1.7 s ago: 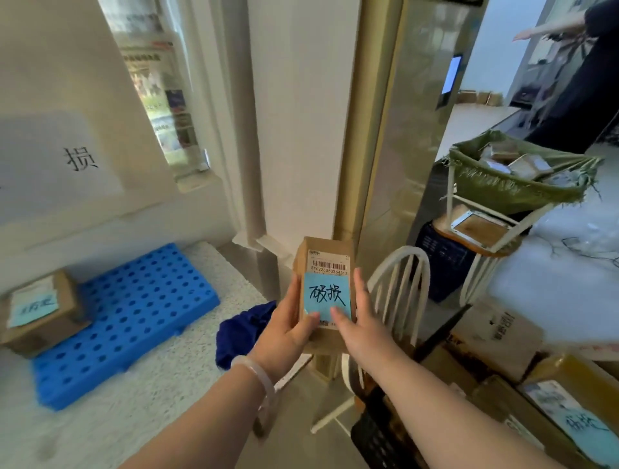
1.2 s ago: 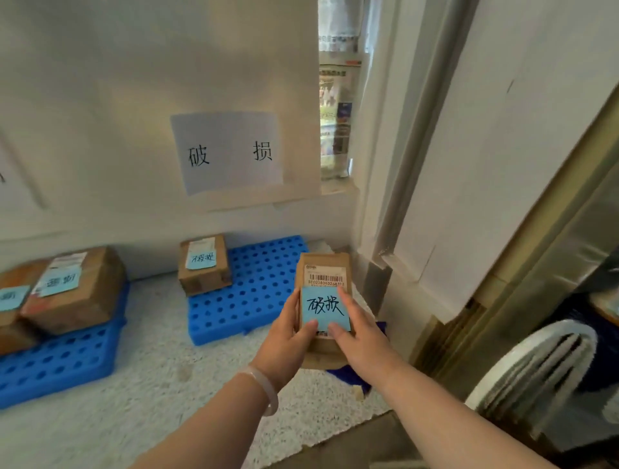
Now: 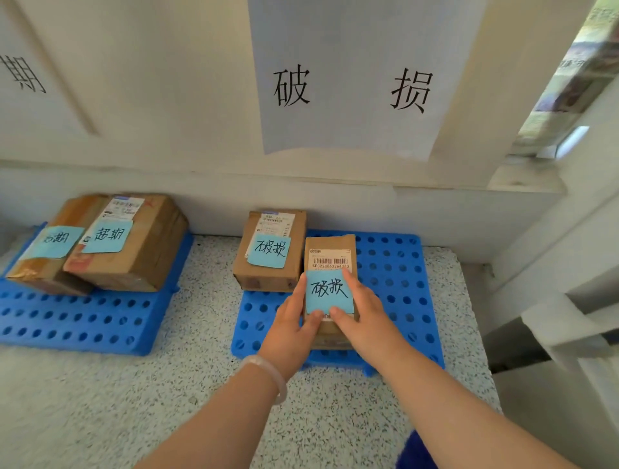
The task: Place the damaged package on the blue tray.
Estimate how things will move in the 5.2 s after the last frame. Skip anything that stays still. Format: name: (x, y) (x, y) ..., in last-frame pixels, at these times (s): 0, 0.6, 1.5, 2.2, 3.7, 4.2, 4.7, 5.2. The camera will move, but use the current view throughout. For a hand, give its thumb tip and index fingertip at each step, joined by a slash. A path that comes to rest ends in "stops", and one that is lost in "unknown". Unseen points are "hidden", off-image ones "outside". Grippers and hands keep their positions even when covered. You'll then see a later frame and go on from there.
narrow cardboard box with blue 破损 (damaged) note: (330, 288) (330, 265) (319, 244) stops
left hand: (322, 306)/(307, 270) (320, 336)/(311, 294) (368, 414)/(362, 349) unknown
right hand: (330, 304)/(344, 263) (324, 341)/(335, 285) (362, 459)/(394, 375) unknown

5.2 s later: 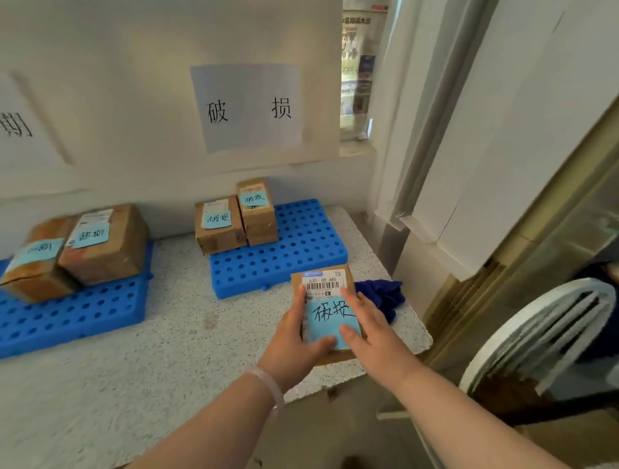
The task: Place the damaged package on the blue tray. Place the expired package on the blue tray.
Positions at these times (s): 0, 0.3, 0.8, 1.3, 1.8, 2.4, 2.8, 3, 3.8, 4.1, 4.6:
small cardboard box with blue 破损 (damaged) note: (327, 313) (308, 270) (302, 226) (302, 228) (301, 223) (288, 204) (286, 205) (285, 202) (287, 211) stops
left hand: (333, 336)/(301, 280) (316, 289)/(286, 251) (310, 242)/(285, 218) (306, 245)/(285, 220) (308, 249)/(291, 222) (300, 233)/(288, 217) (297, 234)/(288, 224) (297, 228)/(287, 213) (334, 310)/(328, 269) (407, 378)/(404, 320) outside
right hand: (339, 322)/(342, 281) (317, 284)/(318, 251) (308, 241)/(309, 216) (308, 242)/(311, 217) (314, 248)/(313, 223) (298, 239)/(295, 216) (298, 237)/(294, 217) (295, 236)/(292, 214) (326, 334)/(335, 289) (392, 403)/(411, 342) outside

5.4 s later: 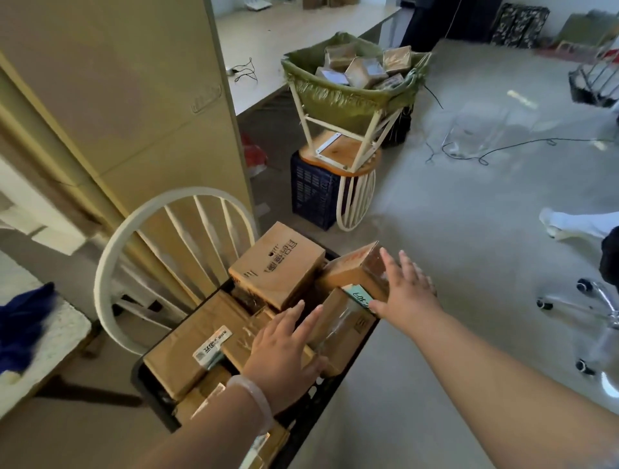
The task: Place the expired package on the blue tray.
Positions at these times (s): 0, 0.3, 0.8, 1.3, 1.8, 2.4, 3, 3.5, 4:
large cardboard box with blue 超期 (expired) note: (356, 276) (356, 277) (378, 266) (295, 251) (33, 308) outside outside outside hidden
left hand: (327, 352)/(321, 297) (328, 351)/(321, 297) (338, 343)/(329, 288) (306, 303)/(245, 255) (15, 371)/outside outside outside unknown
right hand: (369, 300)/(387, 246) (375, 302)/(387, 247) (399, 276)/(417, 217) (333, 279)/(386, 226) (55, 355)/(150, 293) outside outside outside unknown

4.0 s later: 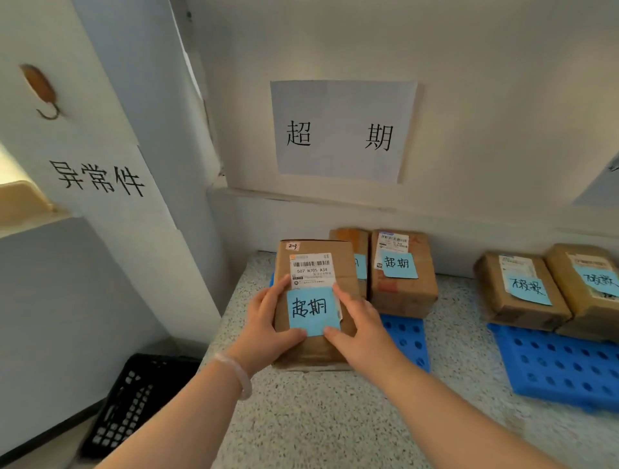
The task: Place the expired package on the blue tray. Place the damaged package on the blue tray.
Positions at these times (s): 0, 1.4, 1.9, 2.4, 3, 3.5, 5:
large cardboard box with blue 超期 (expired) note: (315, 304) (288, 297) (294, 259) (293, 266) stops
left hand: (306, 329)/(291, 276) (268, 369)/(270, 328) (284, 312)/(280, 276) (286, 322)/(289, 281) outside/(462, 409) unknown
right hand: (323, 327)/(334, 281) (280, 385)/(292, 346) (293, 313)/(294, 272) (292, 325)/(298, 282) outside/(444, 467) unknown

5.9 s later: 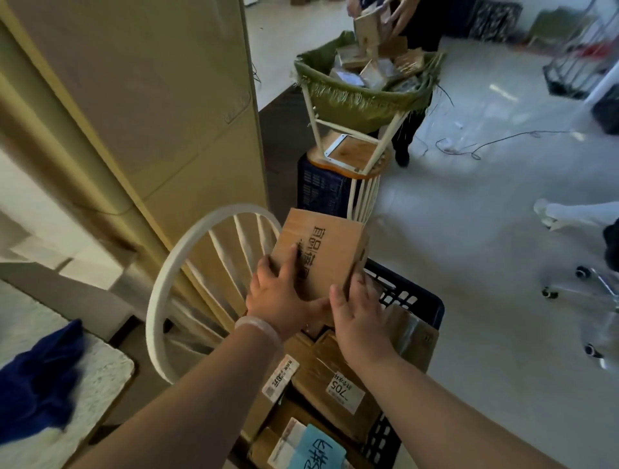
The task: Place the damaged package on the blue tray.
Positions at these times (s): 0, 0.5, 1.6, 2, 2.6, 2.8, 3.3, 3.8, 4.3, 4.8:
cardboard box with black print and blue 破损 (damaged) note: (319, 256) (199, 319) outside outside outside outside hidden hidden hidden hidden
left hand: (335, 293)/(293, 242) (189, 379)/(154, 288) outside outside unknown
right hand: (333, 281)/(353, 258) (218, 339)/(269, 297) outside outside unknown

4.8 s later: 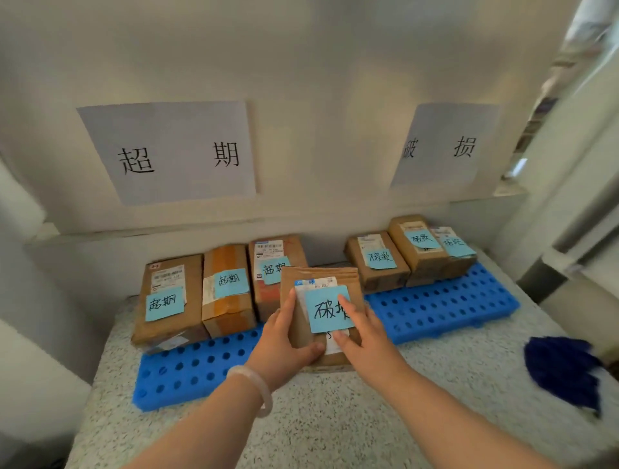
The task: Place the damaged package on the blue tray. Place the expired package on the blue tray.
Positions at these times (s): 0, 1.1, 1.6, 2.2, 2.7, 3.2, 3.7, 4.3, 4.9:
cardboard box with black print and blue 破损 (damaged) note: (324, 316) (399, 310) (403, 308) (401, 311) (401, 311) hidden hidden hidden hidden
left hand: (324, 342)/(291, 286) (417, 317)/(381, 287) (431, 322)/(397, 287) (555, 414)/(537, 354) outside outside outside outside outside
right hand: (333, 330)/(338, 291) (426, 342)/(420, 286) (439, 339)/(434, 283) (551, 437)/(557, 377) outside outside outside outside outside

